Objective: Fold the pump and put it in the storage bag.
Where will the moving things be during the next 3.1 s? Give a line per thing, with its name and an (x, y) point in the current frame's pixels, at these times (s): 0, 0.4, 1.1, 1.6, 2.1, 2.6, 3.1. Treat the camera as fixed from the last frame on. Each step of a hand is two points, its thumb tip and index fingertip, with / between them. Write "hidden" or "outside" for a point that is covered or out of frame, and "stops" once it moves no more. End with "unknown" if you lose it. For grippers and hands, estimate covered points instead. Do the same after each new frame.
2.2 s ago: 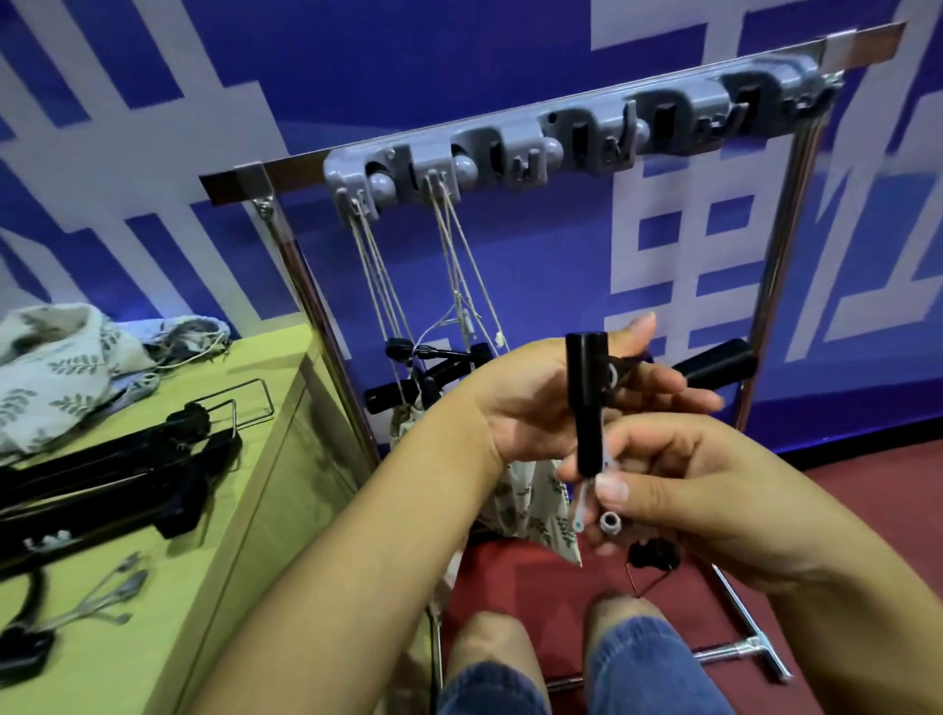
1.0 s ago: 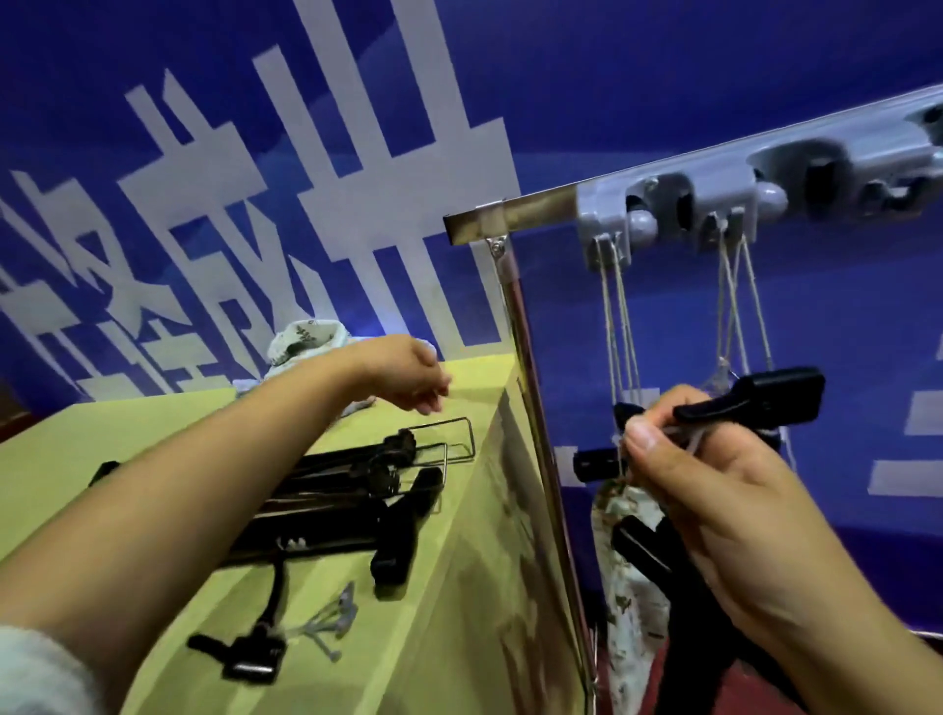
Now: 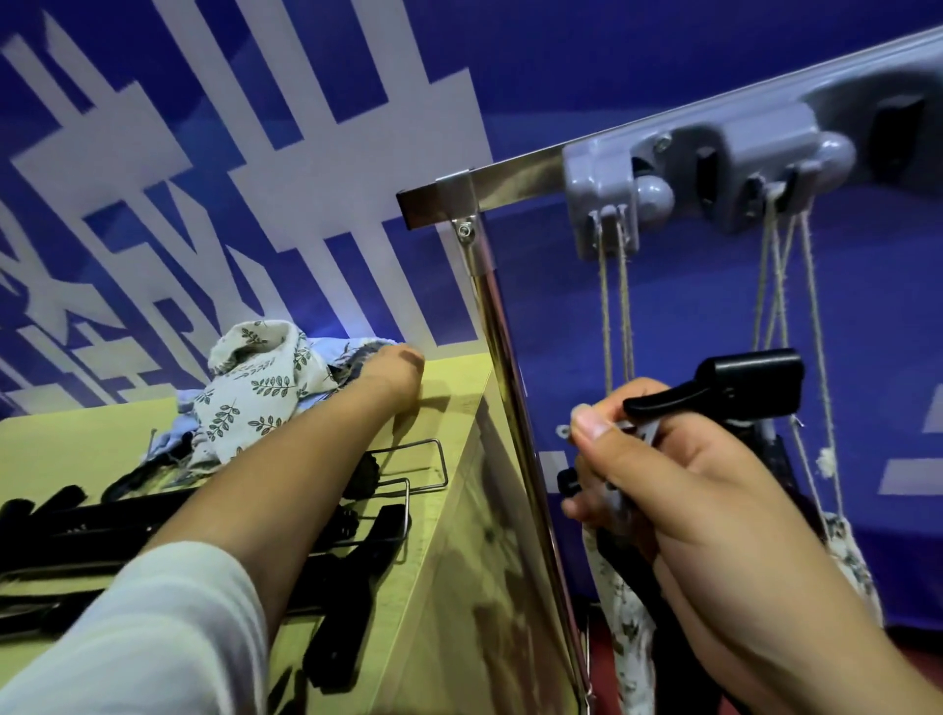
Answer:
black bicycle pump: (670, 634) outside hidden hidden hidden hidden hidden
left hand: (407, 386)/(412, 369) (450, 312)/(453, 313) unknown
right hand: (569, 423)/(583, 454) (658, 419)/(685, 525) unknown

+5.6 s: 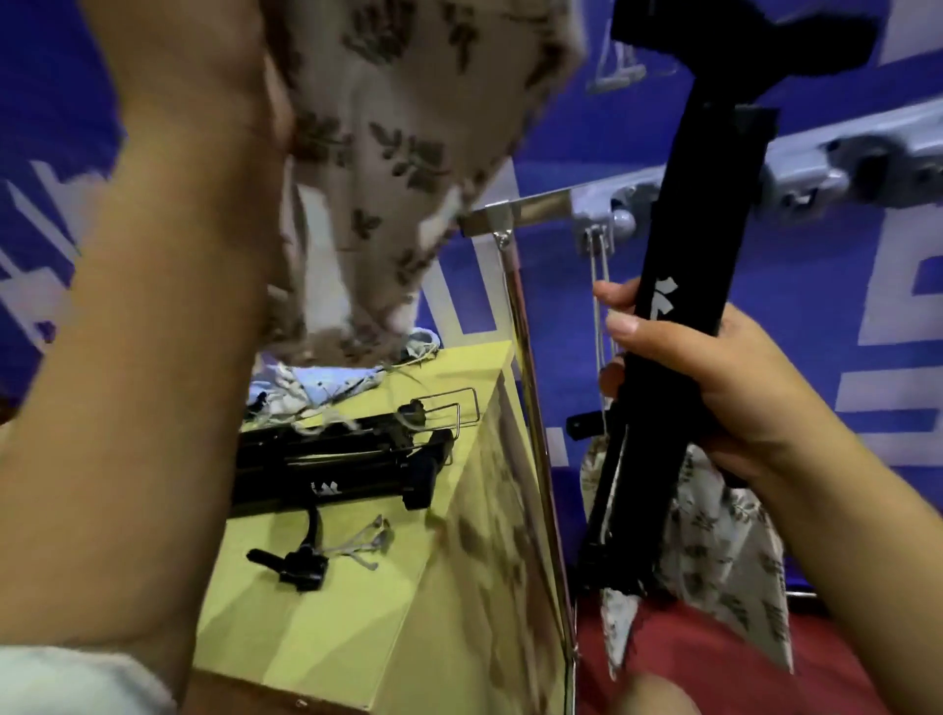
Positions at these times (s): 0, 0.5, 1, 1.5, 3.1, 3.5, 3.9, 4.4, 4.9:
black bicycle pump: (681, 295) outside outside outside outside outside outside outside (833, 399)
white leaf-print drawstring bag: hidden hidden (836, 220) (766, 370) (897, 514) (897, 548) (898, 579) (898, 614) (912, 564)
right hand: (599, 340)/(601, 301) (884, 224)/(890, 171) (816, 240)/(836, 222) (822, 285)/(858, 274) (883, 380)/(881, 329) unknown

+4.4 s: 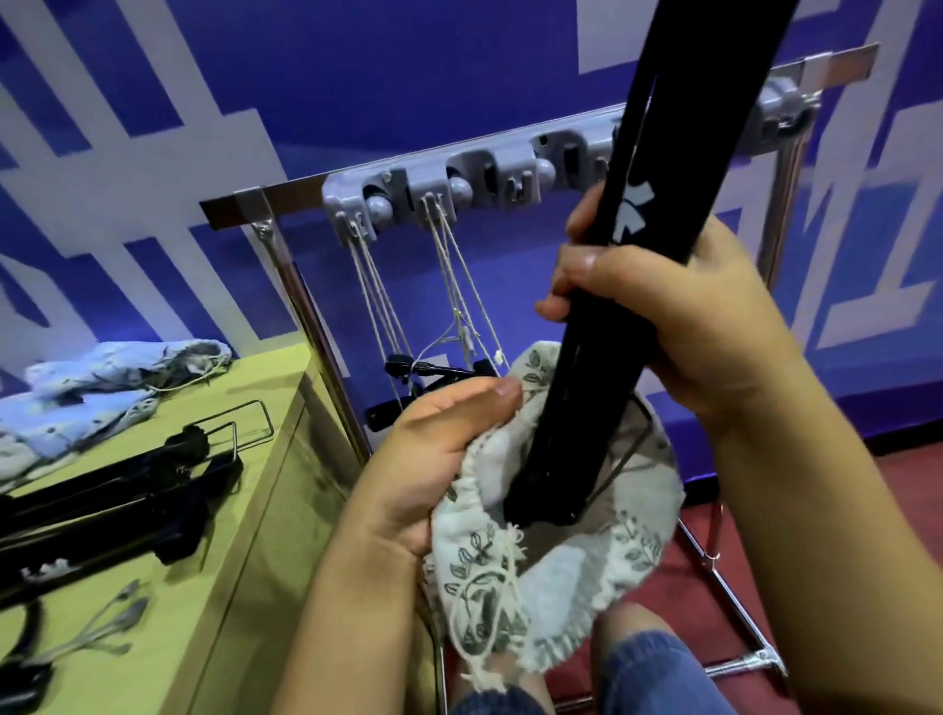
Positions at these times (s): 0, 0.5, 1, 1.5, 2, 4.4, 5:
black bicycle pump: (656, 199) (517, 367) (571, 398) (601, 384) (616, 393) (464, 394) (508, 413)
white leaf-print drawstring bag: (553, 545) (527, 510) (532, 517) (581, 504) (570, 487) (497, 529) (536, 545)
left hand: (535, 405)/(543, 400) (511, 325)/(559, 322) (428, 353)/(443, 353) (515, 447)/(496, 444) (393, 367)/(435, 333) (127, 411)/(195, 370) (92, 424)/(191, 383)
right hand: (557, 267)/(568, 241) (508, 407)/(490, 293) (544, 328)/(560, 313) (566, 301)/(596, 284) (584, 309)/(615, 296) (795, 275)/(643, 265) (847, 306)/(725, 298)

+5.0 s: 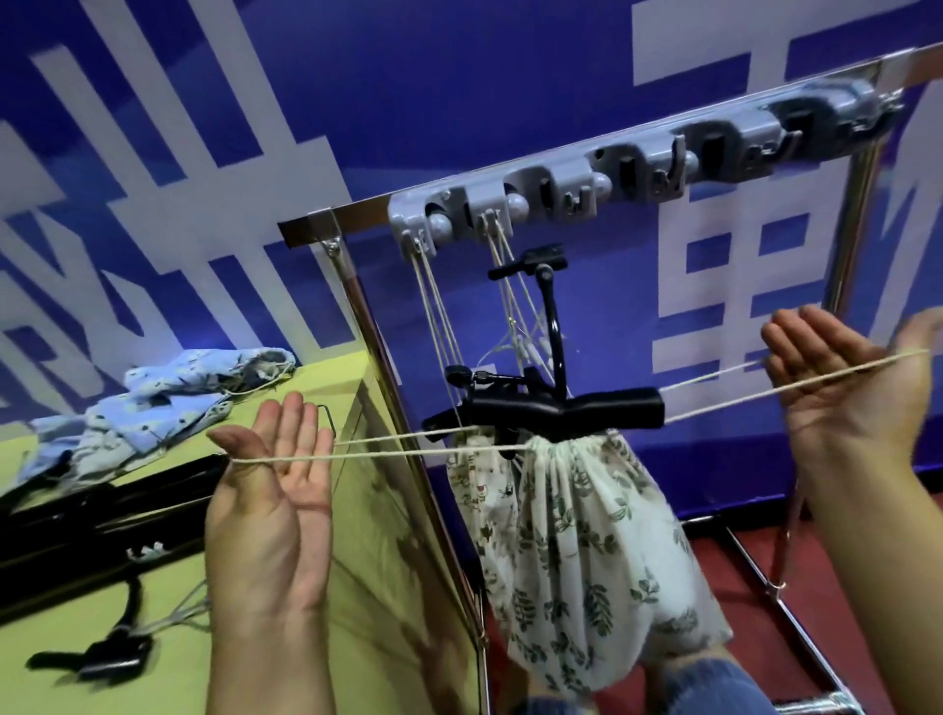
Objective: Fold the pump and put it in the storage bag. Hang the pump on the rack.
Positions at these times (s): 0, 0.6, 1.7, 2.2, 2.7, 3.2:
black bicycle pump: (567, 422) (604, 517) (632, 367) (614, 383) hidden hidden
black bicycle pump: (96, 563) (96, 563) (96, 563) (96, 563) (96, 563) (32, 589)
white leaf-print drawstring bag: (597, 553) (585, 557) (657, 484) (634, 471) (606, 487) (606, 487)
left hand: (213, 421)/(274, 387) (615, 309)/(593, 206) (555, 218)/(566, 235) unknown
right hand: (937, 317)/(794, 308) (582, 286)/(517, 323) (615, 167)/(610, 177) (583, 185)/(602, 223) (302, 381)/(330, 333) (205, 557)/(211, 516)

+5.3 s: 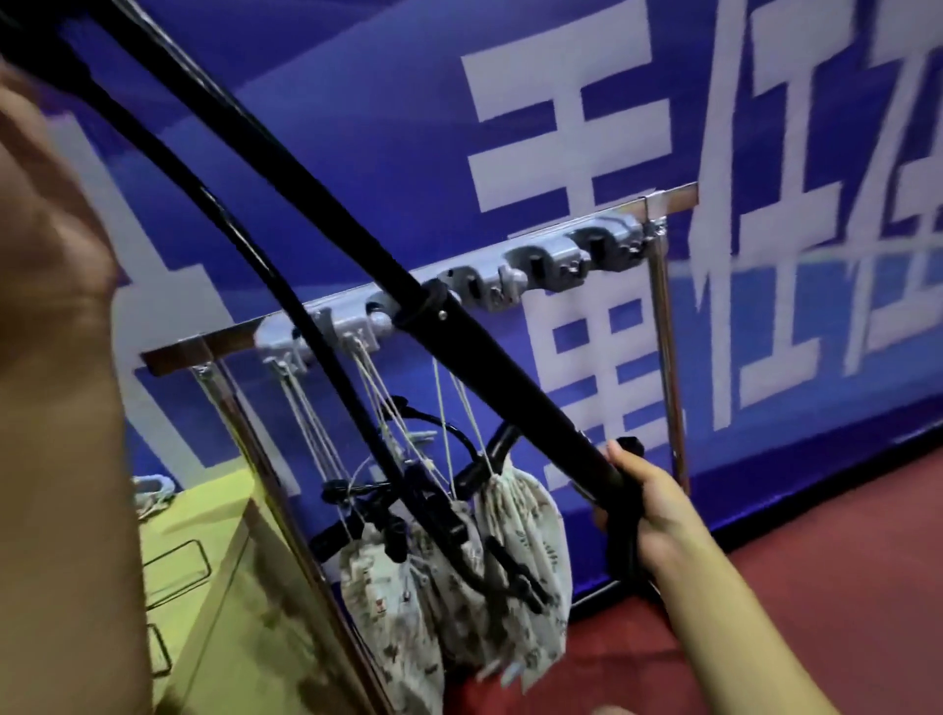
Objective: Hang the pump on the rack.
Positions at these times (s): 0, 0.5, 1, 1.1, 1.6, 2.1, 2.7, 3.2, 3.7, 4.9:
black bicycle pump: hidden hidden (518, 370) (519, 360) (400, 324) (479, 347) (547, 340) (609, 390) (496, 513) (364, 607)

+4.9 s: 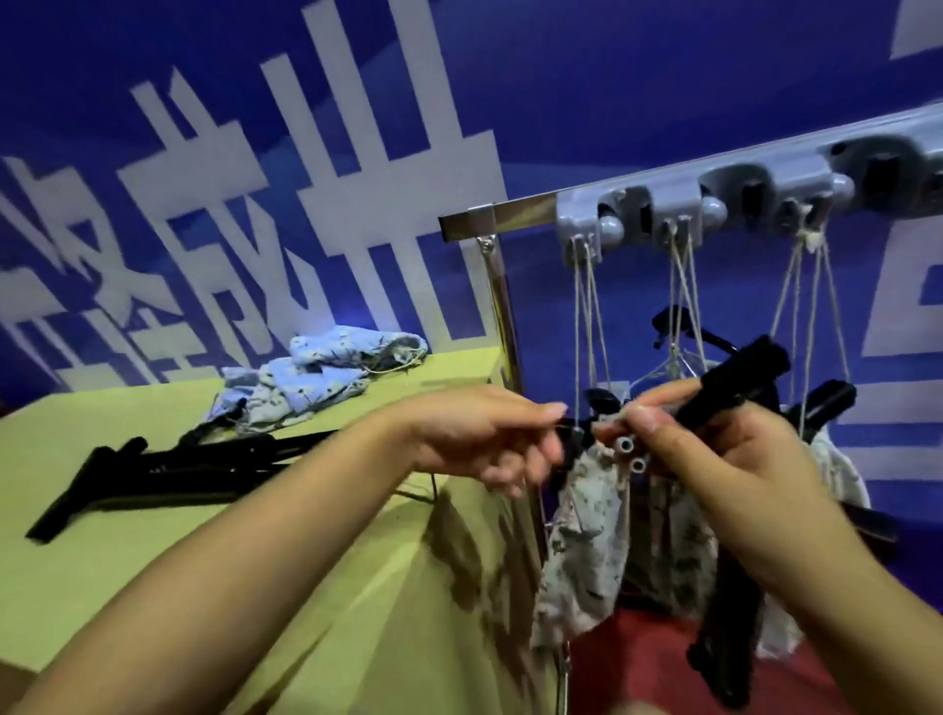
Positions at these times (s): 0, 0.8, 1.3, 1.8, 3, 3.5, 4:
black bicycle pump: (737, 568) hidden hidden hidden (777, 691) (810, 696) outside
small metal inflation needle: hidden hidden (394, 378) hidden (603, 419) (631, 447) (646, 449)

